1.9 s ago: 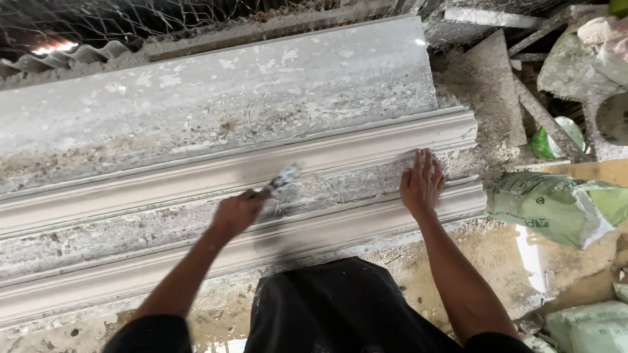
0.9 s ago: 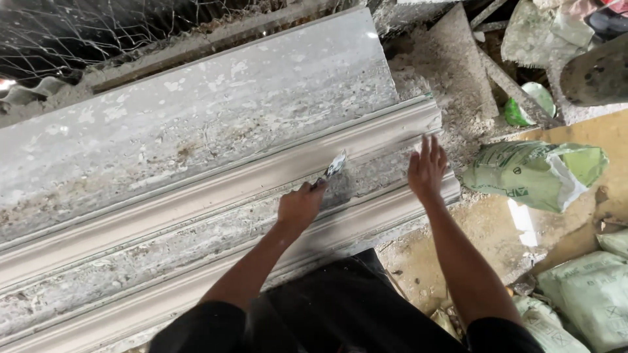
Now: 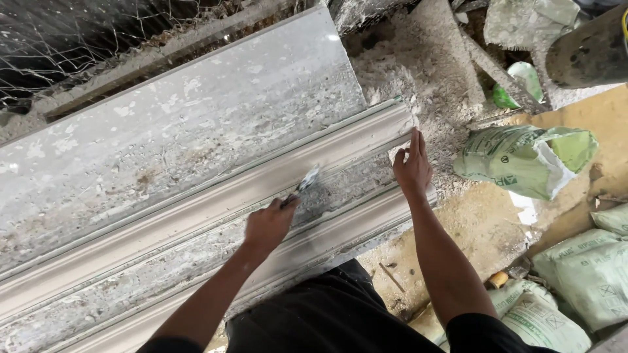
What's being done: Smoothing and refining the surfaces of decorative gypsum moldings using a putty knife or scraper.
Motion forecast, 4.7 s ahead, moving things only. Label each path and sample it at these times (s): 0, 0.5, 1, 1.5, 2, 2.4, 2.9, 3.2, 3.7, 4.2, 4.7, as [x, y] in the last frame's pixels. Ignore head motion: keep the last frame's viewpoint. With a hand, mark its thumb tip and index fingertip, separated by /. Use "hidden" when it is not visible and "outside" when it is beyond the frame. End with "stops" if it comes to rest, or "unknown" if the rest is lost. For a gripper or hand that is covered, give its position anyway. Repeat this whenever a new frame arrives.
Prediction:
metal putty knife: [303, 185] [351, 165] [377, 156] [381, 152] [403, 137] [372, 71] [215, 198] outside outside outside outside
left hand: [292, 211]/[296, 200] [335, 191]/[345, 179] [365, 181]/[374, 170] [372, 177]/[379, 166] [398, 158]/[399, 151] [350, 89]/[359, 74] [220, 232]/[203, 211] outside outside outside outside
right hand: [404, 150]/[417, 127] [406, 150]/[418, 125] [410, 151]/[419, 127] [409, 160]/[425, 130] [408, 158]/[428, 130] [408, 158]/[411, 129] [419, 139]/[429, 124] [314, 179]/[315, 168] outside outside outside

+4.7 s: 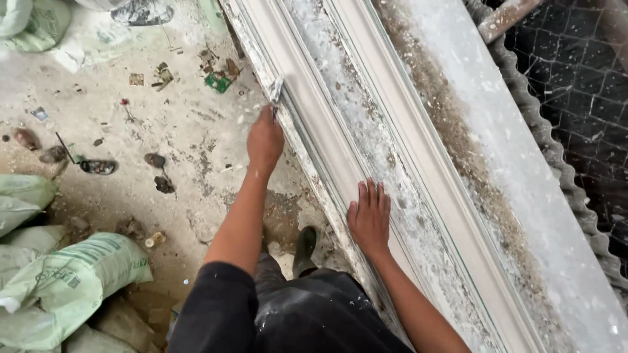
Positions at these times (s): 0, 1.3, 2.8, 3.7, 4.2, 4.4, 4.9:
metal putty knife: [276, 96] [279, 97] outside outside outside outside outside
left hand: [274, 128]/[272, 114] [245, 97]/[263, 95] outside outside outside outside outside
right hand: [353, 204]/[363, 184] [343, 194]/[366, 201] outside outside outside outside outside

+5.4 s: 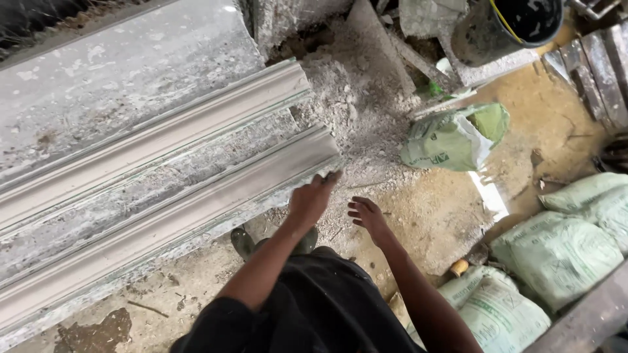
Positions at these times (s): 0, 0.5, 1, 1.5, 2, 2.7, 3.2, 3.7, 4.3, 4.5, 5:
metal putty knife: [332, 174] [263, 143] [266, 135] [260, 181] outside outside outside outside outside outside outside
long gypsum molding: [177, 224] [171, 230] [175, 235] [126, 243] outside stops
left hand: [323, 186]/[339, 171] [257, 155]/[247, 150] [256, 155]/[246, 145] [254, 203]/[245, 196] outside outside outside outside outside outside outside
right hand: [358, 204]/[352, 199] [353, 142]/[334, 138] [345, 137]/[334, 133] [361, 170]/[365, 168] [95, 349]/[113, 324] outside outside outside outside outside outside

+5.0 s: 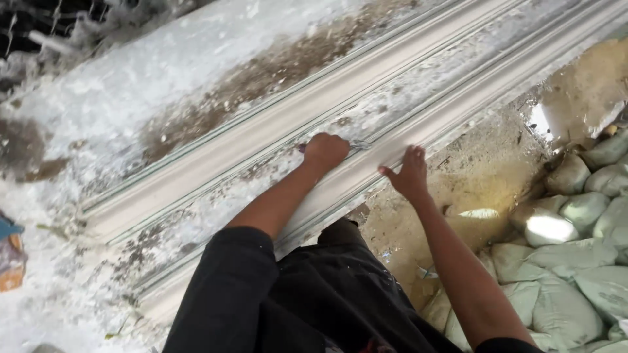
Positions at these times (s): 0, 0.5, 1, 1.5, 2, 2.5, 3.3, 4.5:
metal putty knife: [353, 146] [412, 109] [444, 86] [543, 20] outside outside outside outside
left hand: [332, 151]/[330, 152] [396, 110]/[392, 110] [442, 88]/[429, 85] [526, 23]/[522, 25] outside outside outside outside
right hand: [379, 168]/[414, 146] [391, 174]/[411, 147] [513, 85]/[532, 72] [540, 70]/[540, 59] [627, 2]/[615, 5] outside outside outside

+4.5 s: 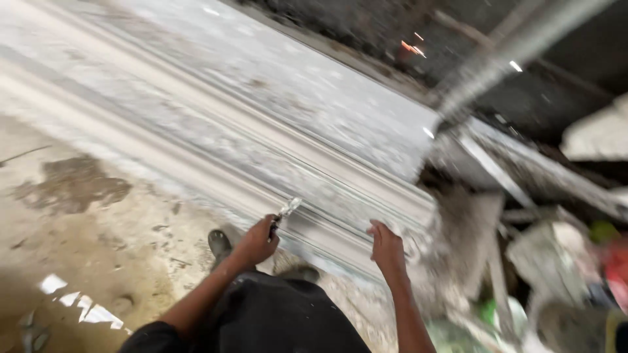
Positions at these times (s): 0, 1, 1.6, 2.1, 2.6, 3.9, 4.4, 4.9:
metal putty knife: [285, 213] outside outside outside outside outside outside outside
left hand: [275, 236]/[273, 220] outside outside outside outside outside outside outside
right hand: [376, 229]/[372, 221] [18, 160]/[40, 168] outside outside outside outside outside outside/[23, 68]

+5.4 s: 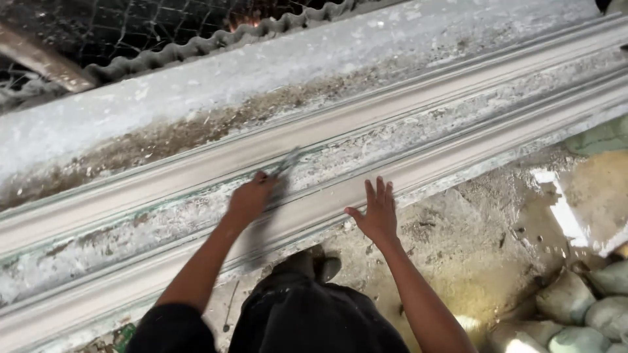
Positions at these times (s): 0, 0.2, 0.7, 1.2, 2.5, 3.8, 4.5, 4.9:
metal putty knife: [283, 167] [307, 161] [319, 154] [463, 105] [544, 71] [627, 49] [594, 2] outside
long gypsum molding: [314, 129] [314, 129] [314, 129] [314, 129] [314, 129] [314, 129] [534, 51] [536, 48]
left hand: [267, 190]/[279, 181] [290, 182]/[304, 171] [302, 172]/[317, 162] [450, 125]/[452, 121] [536, 87]/[540, 82] [626, 58]/[627, 52] [587, 14]/[587, 4] [589, 6]/outside
right hand: [345, 208]/[369, 179] [346, 207]/[371, 180] [402, 181]/[402, 171] [519, 165]/[513, 160] outside outside [619, 41]/[598, 39] [607, 42]/[605, 39]

